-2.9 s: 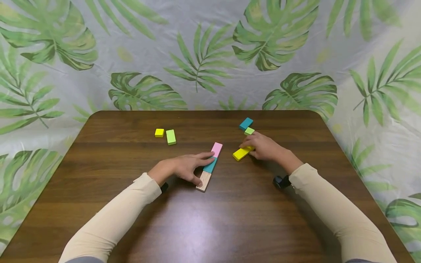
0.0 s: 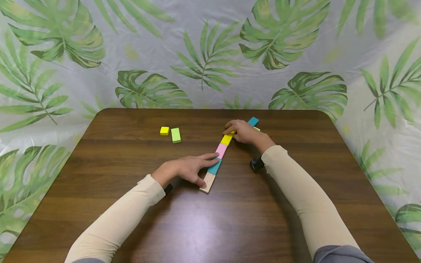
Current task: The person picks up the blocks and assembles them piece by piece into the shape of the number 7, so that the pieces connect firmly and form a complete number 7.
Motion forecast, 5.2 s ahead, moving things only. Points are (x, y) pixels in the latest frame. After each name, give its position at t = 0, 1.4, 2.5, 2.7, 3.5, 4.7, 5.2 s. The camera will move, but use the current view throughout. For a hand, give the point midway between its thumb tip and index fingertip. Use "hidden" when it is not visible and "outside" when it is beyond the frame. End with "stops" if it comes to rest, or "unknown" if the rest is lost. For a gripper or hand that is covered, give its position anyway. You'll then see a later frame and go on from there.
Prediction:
small light green square block: (257, 129) (257, 129) (257, 129) (257, 129) (253, 131) (250, 136) (248, 131)
right hand: (232, 133) (230, 134) (259, 132) (264, 132) (255, 130) (253, 136) (250, 131)

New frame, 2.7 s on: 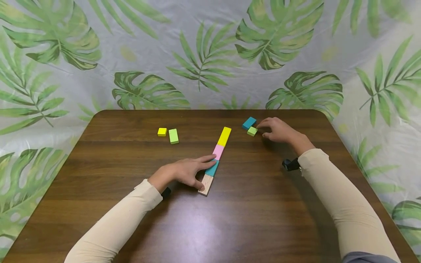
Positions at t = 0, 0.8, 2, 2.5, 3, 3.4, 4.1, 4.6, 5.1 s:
small light green square block: (252, 131) (250, 131) (248, 136) (245, 131) (242, 129) (238, 127) (235, 125) (232, 125) (230, 124)
teal rectangular block: (249, 123) (249, 123) (249, 123) (249, 123) (244, 119) (241, 118) stops
right hand: (262, 131) (253, 130) (250, 136) (248, 131) (244, 128) (240, 126) (238, 124) (235, 124) (233, 123)

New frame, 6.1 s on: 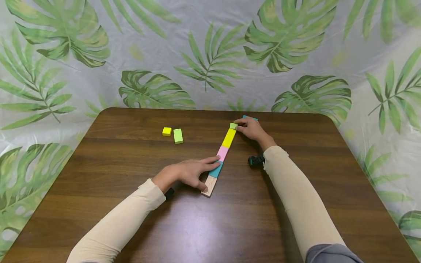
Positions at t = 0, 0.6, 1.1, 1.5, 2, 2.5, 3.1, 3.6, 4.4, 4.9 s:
teal rectangular block: (249, 118) (249, 118) (249, 118) (249, 118) (249, 118) (249, 118) (246, 119) (240, 117) (227, 116) (219, 117)
right hand: (237, 125) (237, 125) (237, 125) (237, 125) (238, 124) (259, 117) (253, 119) (247, 116) (235, 116) (228, 117)

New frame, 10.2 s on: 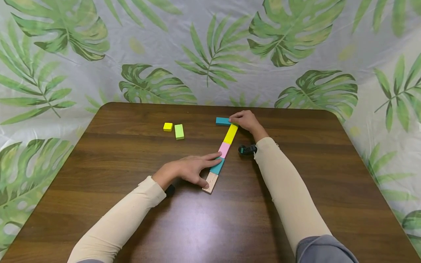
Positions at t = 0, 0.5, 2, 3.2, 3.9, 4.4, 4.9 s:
light green rectangular block: (179, 131) (179, 131) (179, 132) (179, 132) (183, 131) (187, 129) (192, 127)
left hand: (219, 171) (218, 171) (188, 132) (183, 131) (185, 130) (189, 129) (195, 127)

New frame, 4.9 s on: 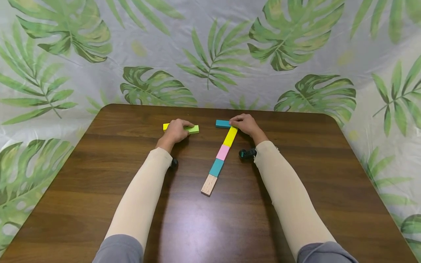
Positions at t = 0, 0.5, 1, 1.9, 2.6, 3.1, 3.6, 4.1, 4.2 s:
light green rectangular block: (192, 129) (192, 129) (195, 128) (202, 125) (202, 123) (205, 123) (208, 124) stops
left hand: (195, 129) (195, 129) (198, 128) (202, 124) (201, 123) (205, 122) (208, 122) stops

